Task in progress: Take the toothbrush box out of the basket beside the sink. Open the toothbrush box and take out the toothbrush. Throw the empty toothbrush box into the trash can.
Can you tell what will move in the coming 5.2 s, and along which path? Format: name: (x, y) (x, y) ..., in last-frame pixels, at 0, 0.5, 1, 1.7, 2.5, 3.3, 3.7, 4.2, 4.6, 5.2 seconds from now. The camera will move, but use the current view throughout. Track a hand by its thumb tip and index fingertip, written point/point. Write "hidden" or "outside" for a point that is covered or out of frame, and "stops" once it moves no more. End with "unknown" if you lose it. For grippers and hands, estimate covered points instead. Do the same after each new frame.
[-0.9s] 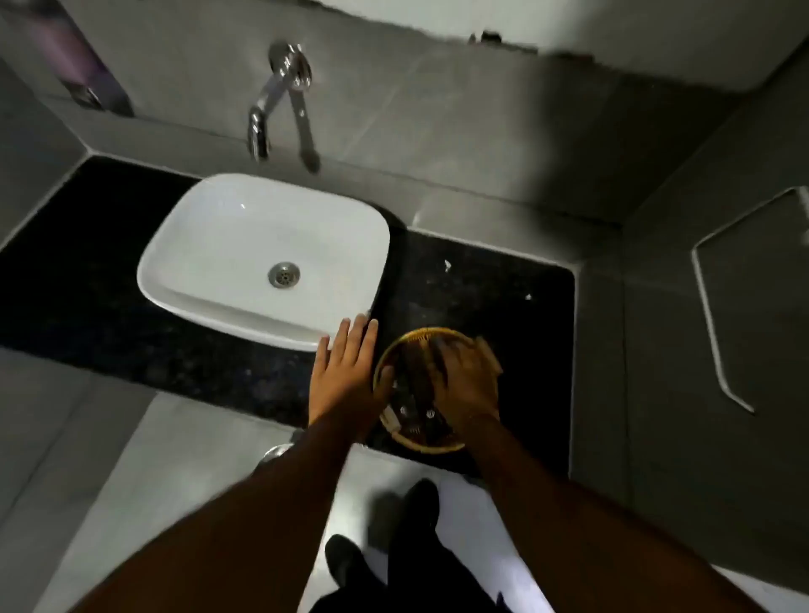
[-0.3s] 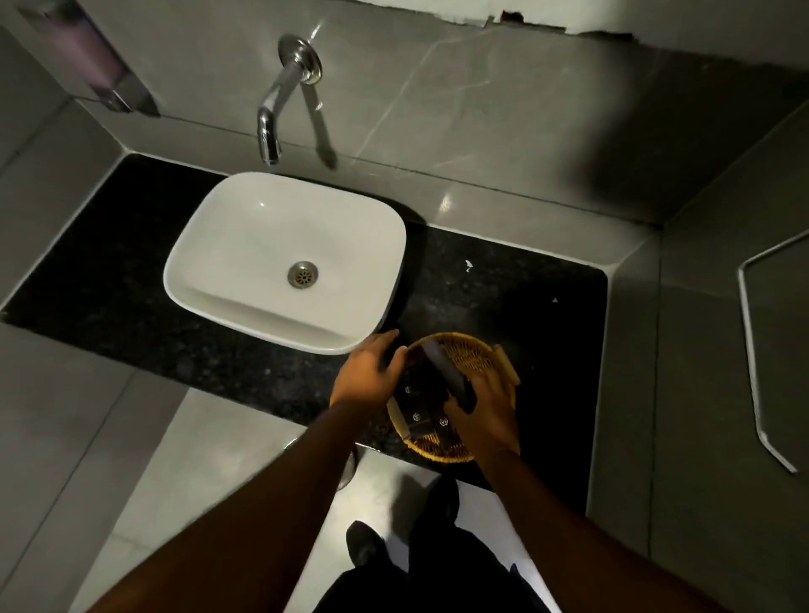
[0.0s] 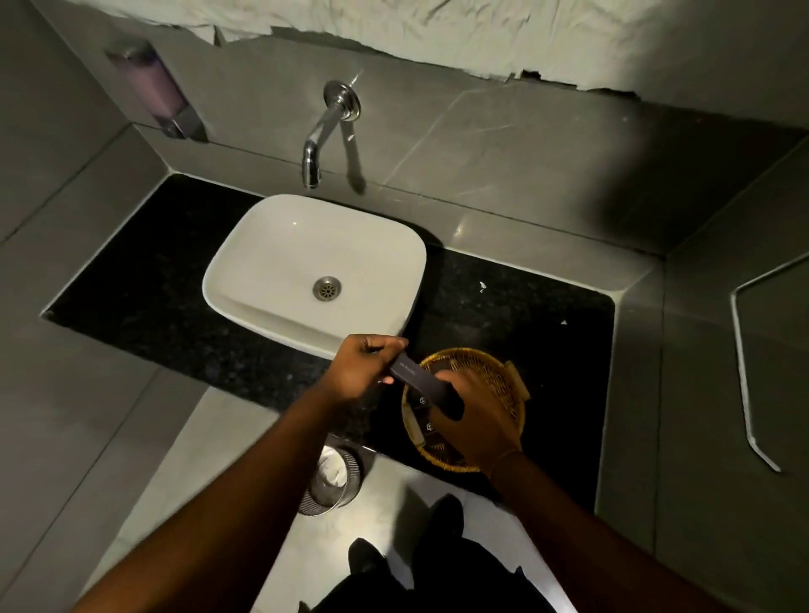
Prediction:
long dark toothbrush box: (423, 383) (399, 385) (391, 400) (376, 416) (348, 381) (290, 350) (282, 330) (291, 335) (252, 334) (215, 475)
white toothbrush: hidden hidden hidden hidden hidden hidden hidden hidden (389, 351) (303, 399)
small red and blue toothpaste tube: hidden hidden hidden hidden hidden (382, 404) (384, 397) (405, 384) (433, 381) (344, 408)
left hand: (399, 346)/(408, 346) (363, 380)/(363, 375) (354, 400)/(349, 397) (363, 384)/(343, 363) (331, 376)/(329, 354) (240, 305)/(252, 301) (224, 287)/(243, 289) (227, 295)/(249, 301) (180, 316)/(203, 318) (212, 535)/(203, 528)
right hand: (429, 407)/(433, 386) (404, 401)/(412, 374) (395, 419)/(400, 387) (372, 382)/(370, 352) (366, 397)/(351, 416) (380, 371)/(361, 399) (379, 382)/(365, 390) (406, 364)/(388, 373) (429, 363)/(420, 372) (334, 403)/(329, 412)

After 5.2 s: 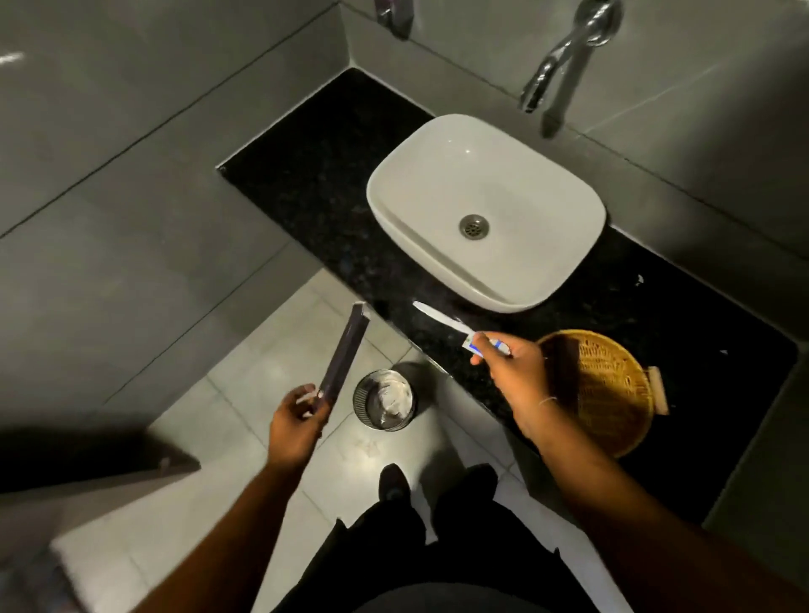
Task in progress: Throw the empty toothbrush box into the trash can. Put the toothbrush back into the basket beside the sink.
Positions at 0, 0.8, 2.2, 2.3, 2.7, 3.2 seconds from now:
long dark toothbrush box: (341, 358) (372, 396) hidden hidden hidden hidden
white toothbrush: (450, 322) (391, 356) (579, 393) (591, 396) stops
small red and blue toothpaste tube: (488, 346) (416, 376) (658, 404) (666, 404) (649, 414) (622, 407)
left hand: (328, 406)/(322, 397) (376, 417)/(348, 435) (573, 393)/(576, 394) (589, 392)/(592, 396) (597, 380)/(594, 391) (588, 384)/(584, 396)
right hand: (479, 338)/(472, 344) (410, 371)/(407, 372) (652, 405)/(655, 400) (659, 407)/(663, 406) (651, 425)/(640, 424) (619, 419)/(616, 426)

